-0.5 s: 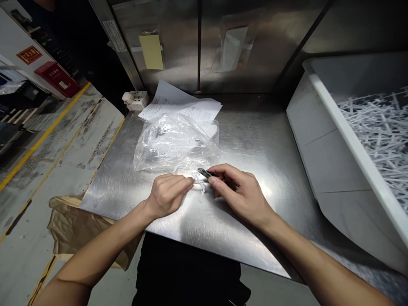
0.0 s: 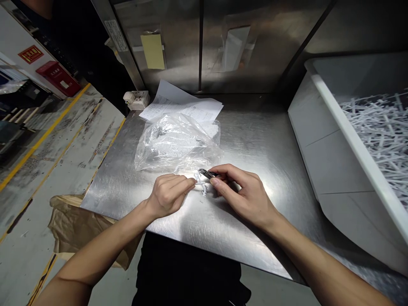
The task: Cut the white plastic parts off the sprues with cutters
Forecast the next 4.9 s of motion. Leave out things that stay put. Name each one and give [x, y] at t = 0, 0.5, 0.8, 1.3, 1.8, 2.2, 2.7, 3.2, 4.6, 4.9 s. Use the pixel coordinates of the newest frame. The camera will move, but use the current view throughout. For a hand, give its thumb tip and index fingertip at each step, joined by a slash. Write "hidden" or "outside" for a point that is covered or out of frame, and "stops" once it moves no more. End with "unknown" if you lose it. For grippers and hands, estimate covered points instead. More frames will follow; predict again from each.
white plastic sprue: [201, 183] [202, 183] [202, 181] [202, 184] [202, 185] [203, 183] [194, 174] stops
left hand: [191, 185]/[195, 187] [192, 184]/[196, 187] [195, 185]/[198, 183] [193, 184]/[197, 182] [194, 184]/[196, 183] [194, 185]/[198, 181] [184, 177]/[190, 174] [184, 177]/[190, 174] [184, 175]/[188, 175] [184, 175]/[187, 178]

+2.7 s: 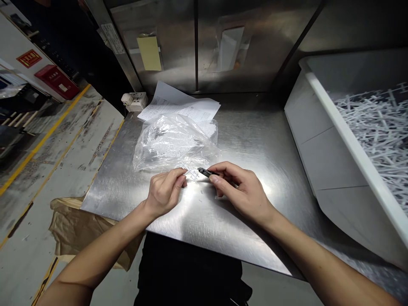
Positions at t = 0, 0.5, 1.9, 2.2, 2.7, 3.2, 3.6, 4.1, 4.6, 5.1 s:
small metal cutters: [206, 173] [204, 176] [202, 179] [202, 178] [201, 177] [209, 169] [213, 165] [215, 159] [221, 147] [229, 156]
white plastic sprue: [192, 173] [192, 176] [191, 176] [191, 176] [190, 175] [191, 172] [154, 187] [85, 231] hidden hidden
left hand: [182, 177]/[189, 173] [182, 176]/[189, 173] [183, 174]/[186, 174] [183, 175]/[185, 177] [183, 174]/[185, 177] [182, 175]/[185, 174] [148, 194]/[150, 191] [55, 228]/[56, 227] [204, 160]/[241, 140] unknown
right hand: [210, 174]/[206, 174] [208, 179]/[205, 178] [206, 180]/[202, 179] [205, 180]/[202, 180] [203, 178]/[203, 183] [213, 171]/[211, 170] [216, 168]/[215, 168] [220, 163]/[219, 163] [221, 151]/[222, 153] [219, 155]/[220, 157]

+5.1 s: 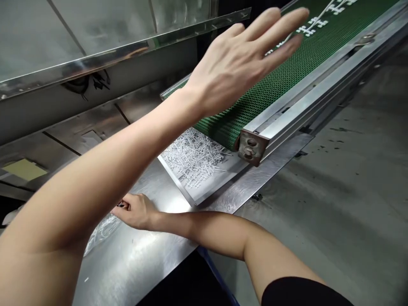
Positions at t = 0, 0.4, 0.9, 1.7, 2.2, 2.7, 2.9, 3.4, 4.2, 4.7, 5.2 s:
small metal cutters: [121, 204] [113, 208] [112, 215] [111, 227] [109, 231] [106, 233] [106, 233] [110, 229] [106, 236] [105, 237] [108, 235]
white plastic sprue: [282, 43] [235, 81] [121, 182] [107, 242] [107, 242] [107, 243] [108, 243] [110, 239] stops
left hand: [262, 50]/[286, 49] [221, 62]/[210, 81] [117, 186]/[121, 187] [103, 247]/[106, 248] [102, 246]/[106, 247] [102, 247]/[107, 247] [103, 248]/[107, 247] [105, 247]/[110, 245] stops
right hand: [110, 210]/[115, 210] [107, 213]/[111, 211] [113, 209]/[117, 208] [113, 227]/[112, 226] [113, 230]/[109, 230] [111, 232]/[106, 232] [111, 233]/[106, 233] [114, 228]/[114, 230] [108, 237]/[108, 236] [108, 238]/[107, 236] [110, 236]/[111, 235]

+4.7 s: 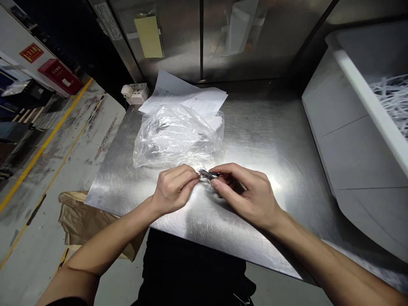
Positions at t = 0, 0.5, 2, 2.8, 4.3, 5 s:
small metal cutters: [208, 175] [207, 173] [212, 170] stops
white plastic sprue: [205, 180] [207, 181] [200, 170] [199, 169] [200, 170] [207, 178]
left hand: [197, 178]/[201, 181] [198, 178]/[202, 181] [188, 169]/[193, 172] [188, 170]/[194, 171] [192, 173]/[197, 174] [197, 180]/[203, 182]
right hand: [212, 179]/[210, 175] [211, 176]/[209, 175] [217, 172]/[215, 171] [216, 172]/[213, 174] stops

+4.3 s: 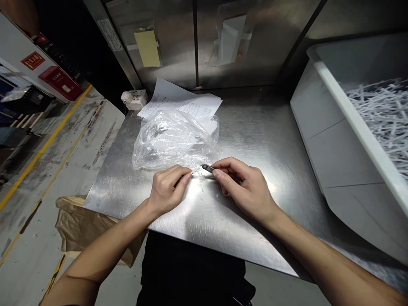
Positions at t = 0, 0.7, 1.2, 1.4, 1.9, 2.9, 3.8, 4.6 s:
white plastic sprue: [197, 172] [203, 179] [203, 177] [203, 179] [204, 181] [198, 173] [196, 173] [195, 172]
left hand: [189, 174]/[194, 176] [194, 181]/[200, 184] [194, 181]/[199, 183] [194, 181]/[199, 182] [194, 181]/[199, 184] [190, 175]/[193, 181] [186, 172]/[191, 178] [186, 171]/[190, 173]

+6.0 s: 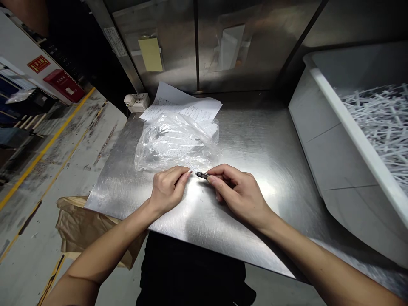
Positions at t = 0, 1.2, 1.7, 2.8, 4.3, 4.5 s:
small metal cutters: [203, 176] [216, 166] [209, 171] [193, 173] [129, 260] [194, 211]
white plastic sprue: [194, 173] [66, 221] hidden hidden hidden hidden
left hand: [188, 173]/[192, 175] [69, 223]/[71, 221] [139, 205]/[138, 189] [168, 217]/[165, 194] unknown
right hand: [208, 176]/[206, 179] [219, 167]/[218, 166] [212, 171]/[211, 170] [194, 175]/[196, 172] [136, 261]/[131, 255] [201, 217]/[195, 207]

